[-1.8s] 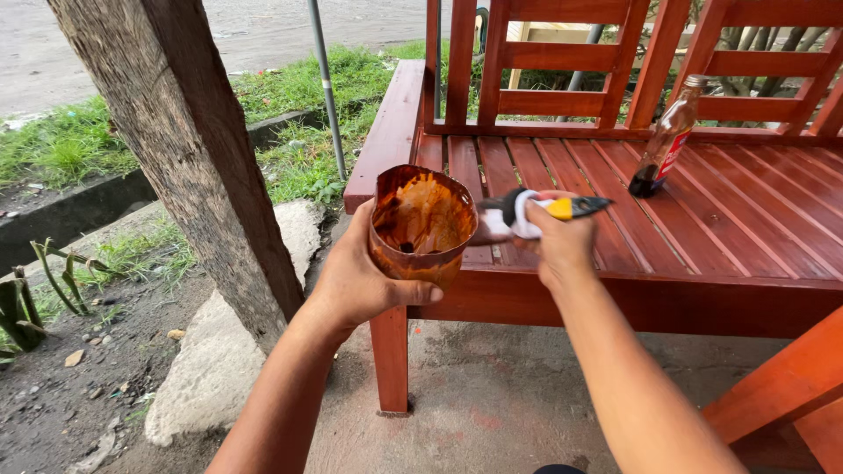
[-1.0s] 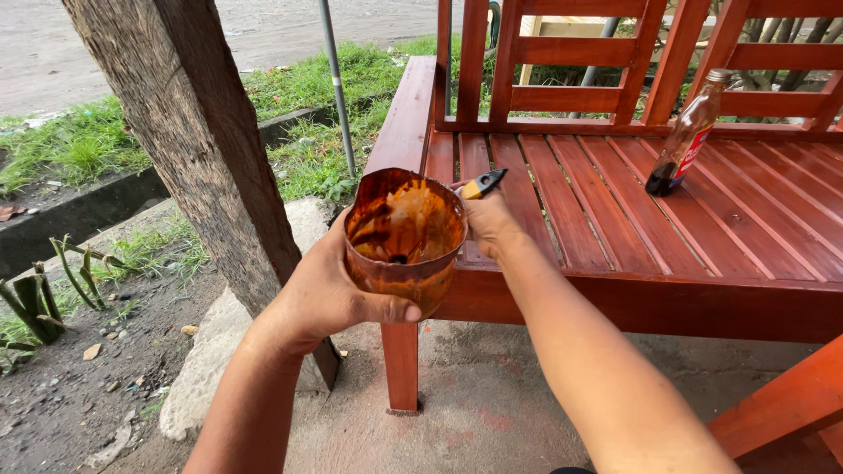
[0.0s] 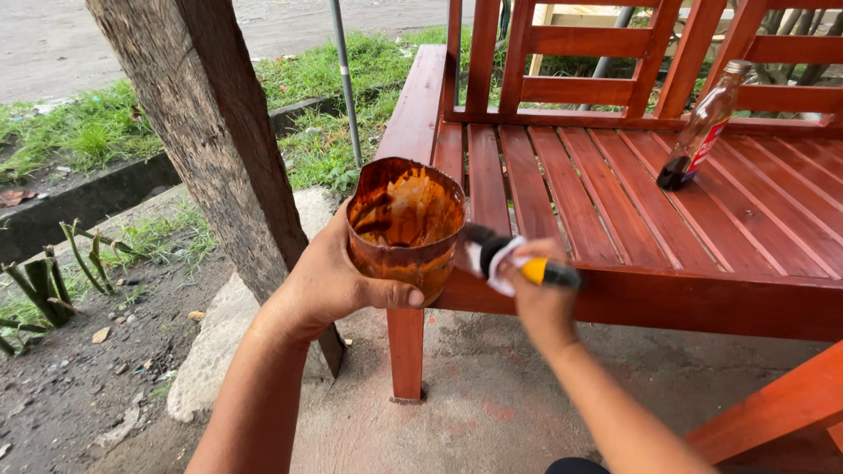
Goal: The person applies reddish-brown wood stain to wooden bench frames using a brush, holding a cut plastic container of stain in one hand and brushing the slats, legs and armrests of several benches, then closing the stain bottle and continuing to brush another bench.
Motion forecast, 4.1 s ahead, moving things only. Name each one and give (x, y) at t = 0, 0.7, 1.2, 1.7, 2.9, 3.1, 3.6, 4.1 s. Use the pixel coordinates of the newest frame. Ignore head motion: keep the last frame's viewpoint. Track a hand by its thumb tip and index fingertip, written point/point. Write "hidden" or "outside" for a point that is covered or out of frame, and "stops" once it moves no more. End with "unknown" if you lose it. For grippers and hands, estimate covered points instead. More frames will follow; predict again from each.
cut plastic stain container: (406, 226) (391, 217) (385, 217) (373, 211) (351, 202) (329, 199) (333, 223) (411, 274)
cloth-wrapped yellow and black paintbrush: (503, 262) (462, 297) (490, 224) (502, 244) (510, 269) (473, 241) (500, 240) (519, 235)
left hand: (421, 302)/(404, 196) (408, 291)/(384, 188) (405, 287)/(374, 198) (393, 282)/(361, 188) (380, 263)/(332, 181) (362, 256)/(310, 180) (360, 285)/(317, 208) (418, 338)/(389, 229)
right hand: (501, 264)/(518, 257) (461, 298)/(468, 296) (484, 225)/(499, 222) (496, 240)/(512, 239) (508, 276)/(527, 273) (467, 244)/(483, 241) (494, 244)/(508, 241) (516, 261)/(522, 254)

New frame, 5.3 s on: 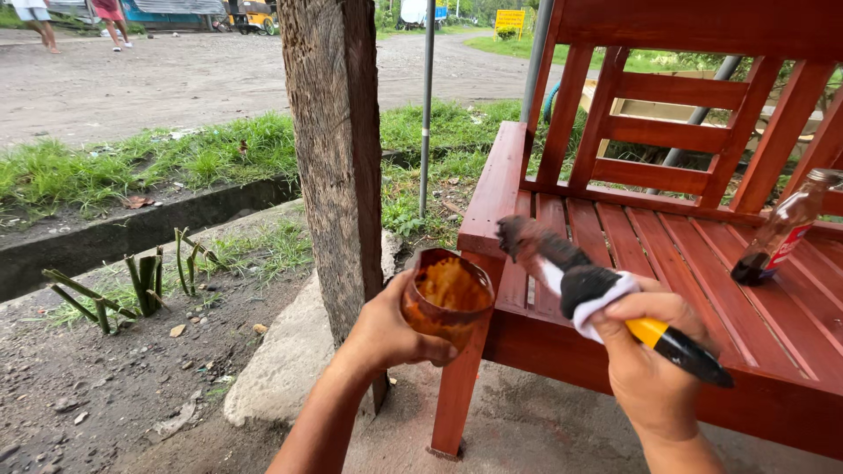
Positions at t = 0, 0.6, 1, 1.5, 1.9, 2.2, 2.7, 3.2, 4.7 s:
cut plastic stain container: (448, 299) (424, 286) (425, 283) (420, 282) (421, 277) (411, 275) (416, 270) (407, 308) (412, 305)
cloth-wrapped yellow and black paintbrush: (603, 302) (558, 298) (544, 307) (528, 315) (551, 321) (490, 346) (481, 341) (460, 439) (476, 425)
left hand: (452, 354)/(420, 270) (433, 334)/(400, 259) (434, 331)/(397, 259) (436, 327)/(401, 257) (434, 323)/(401, 258) (429, 318)/(389, 252) (439, 315)/(381, 251) (434, 344)/(367, 298) (436, 341)/(377, 293)
right hand: (594, 308)/(615, 306) (550, 302)/(567, 303) (538, 309)/(549, 313) (519, 317)/(530, 317) (537, 331)/(550, 333) (485, 373)/(489, 373) (477, 368)/(476, 365) (458, 472)/(458, 462) (485, 439)/(474, 434)

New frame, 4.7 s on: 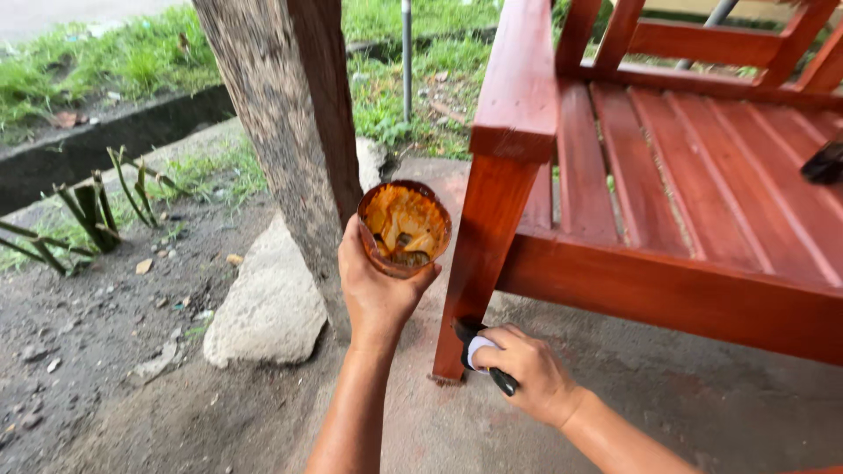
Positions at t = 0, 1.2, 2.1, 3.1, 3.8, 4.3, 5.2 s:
cut plastic stain container: (403, 226) (384, 217) (383, 229) (390, 229) (551, 290) (656, 270) (757, 205)
cloth-wrapped yellow and black paintbrush: (482, 353) (551, 259) (462, 389) (590, 271) outside outside outside
left hand: (434, 267)/(359, 215) (421, 258)/(338, 210) (420, 266)/(336, 220) (433, 277)/(366, 205) (552, 361)/(513, 234) (666, 351)/(606, 217) (754, 293)/(672, 154)
right hand: (493, 366)/(481, 363) (542, 274)/(549, 277) (475, 401)/(465, 398) (589, 277)/(603, 276) outside outside outside

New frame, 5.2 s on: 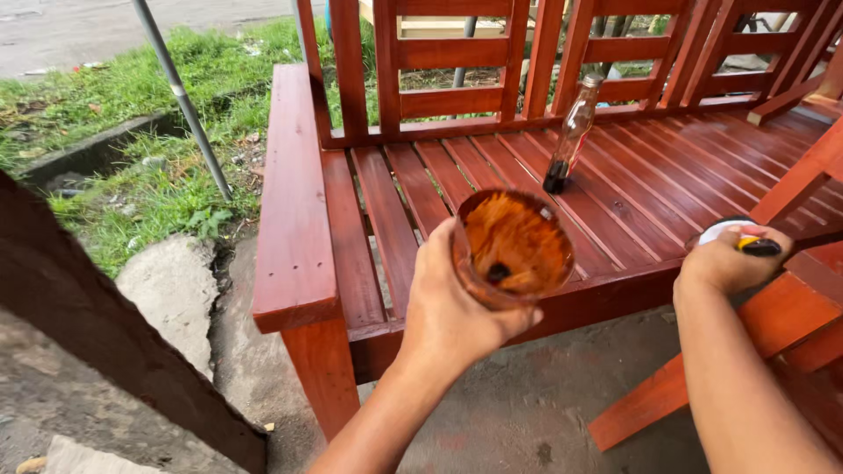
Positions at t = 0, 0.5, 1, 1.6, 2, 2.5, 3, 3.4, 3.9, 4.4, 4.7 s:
cut plastic stain container: (512, 249) (574, 200) (595, 192) (469, 158) (394, 137) (295, 128) (235, 114) (252, 94) (246, 117) (235, 131) (237, 135)
cloth-wrapped yellow and black paintbrush: (731, 237) (755, 298) (706, 336) (664, 337) (598, 356) (478, 378) (417, 420) (381, 282) (356, 200) (358, 173) (360, 208)
left hand: (533, 315)/(449, 221) (586, 253)/(524, 172) (612, 237)/(545, 159) (507, 200)/(417, 121) (443, 173)/(340, 101) (349, 164)/(241, 93) (297, 150)/(187, 86) (308, 120)/(204, 70) (296, 142)/(199, 92) (291, 151)/(195, 113) (297, 159)/(205, 124)
right hand: (742, 219)/(763, 212) (771, 289)/(786, 294) (706, 328)/(724, 329) (661, 330)/(677, 325) (593, 347)/(602, 345) (482, 380)/(496, 379) (418, 436)/(431, 430) (381, 290)/(386, 285) (351, 207)/(356, 199) (356, 176)/(364, 165) (359, 213)/(368, 202)

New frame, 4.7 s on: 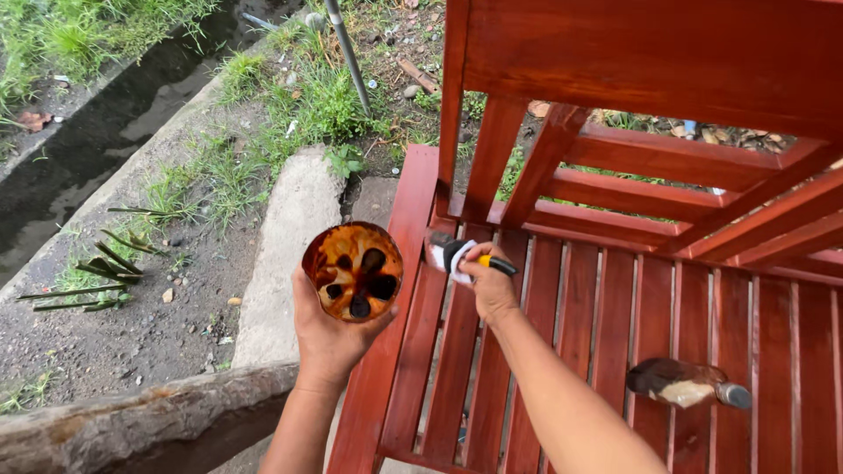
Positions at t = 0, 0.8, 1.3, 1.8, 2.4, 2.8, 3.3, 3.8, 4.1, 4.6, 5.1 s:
cut plastic stain container: (352, 271) (363, 301) (364, 314) (377, 322) (410, 357) (407, 346) (416, 320) (376, 283) (365, 283) stops
cloth-wrapped yellow and black paintbrush: (462, 258) (429, 424) outside (468, 464) (420, 368) (444, 385) (550, 287) (455, 279) (447, 276) (455, 260) (446, 266)
left hand: (395, 305)/(328, 257) (402, 338)/(336, 292) (405, 349)/(334, 300) (410, 358)/(339, 308) (425, 383)/(381, 322) (423, 388)/(386, 322) (442, 350)/(378, 292) (415, 305)/(351, 267) (405, 303)/(348, 270) (394, 295)/(355, 268) (402, 299)/(347, 269)
right hand: (460, 262)/(472, 255) (431, 437)/(441, 436) outside (472, 473)/(483, 465) (420, 371)/(417, 362) (455, 405)/(443, 404) (565, 292)/(561, 279) (462, 279)/(464, 274) (451, 277)/(459, 273) (452, 263)/(460, 262) (441, 265)/(449, 264)

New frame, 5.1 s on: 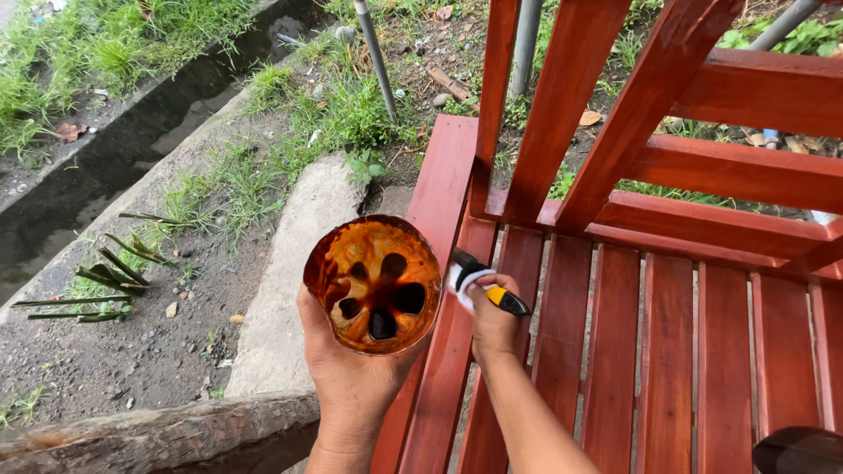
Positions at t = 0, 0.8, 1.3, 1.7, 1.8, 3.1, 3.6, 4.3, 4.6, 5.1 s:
cut plastic stain container: (373, 284) (369, 287) (370, 284) (360, 280) (359, 281) (346, 285) (334, 317) (335, 333) stops
cloth-wrapped yellow and black paintbrush: (479, 283) (483, 286) (483, 293) (487, 290) (487, 303) (482, 388) (466, 410) (464, 396) (447, 396) (450, 408)
left hand: (424, 314)/(352, 270) (426, 319)/(353, 273) (427, 316)/(340, 265) (415, 308)/(328, 257) (414, 308)/(320, 258) (412, 323)/(318, 271) (400, 353)/(300, 298) (401, 368)/(289, 311) (401, 362)/(294, 302) (404, 363)/(299, 306)
right hand: (473, 282)/(483, 280) (478, 283)/(491, 281) (487, 294)/(487, 285) (493, 292)/(493, 281) (492, 306)/(494, 294) (490, 396)/(503, 391) (473, 414)/(470, 396) (460, 398)/(471, 396) (441, 396)/(445, 397) (446, 409)/(457, 408)

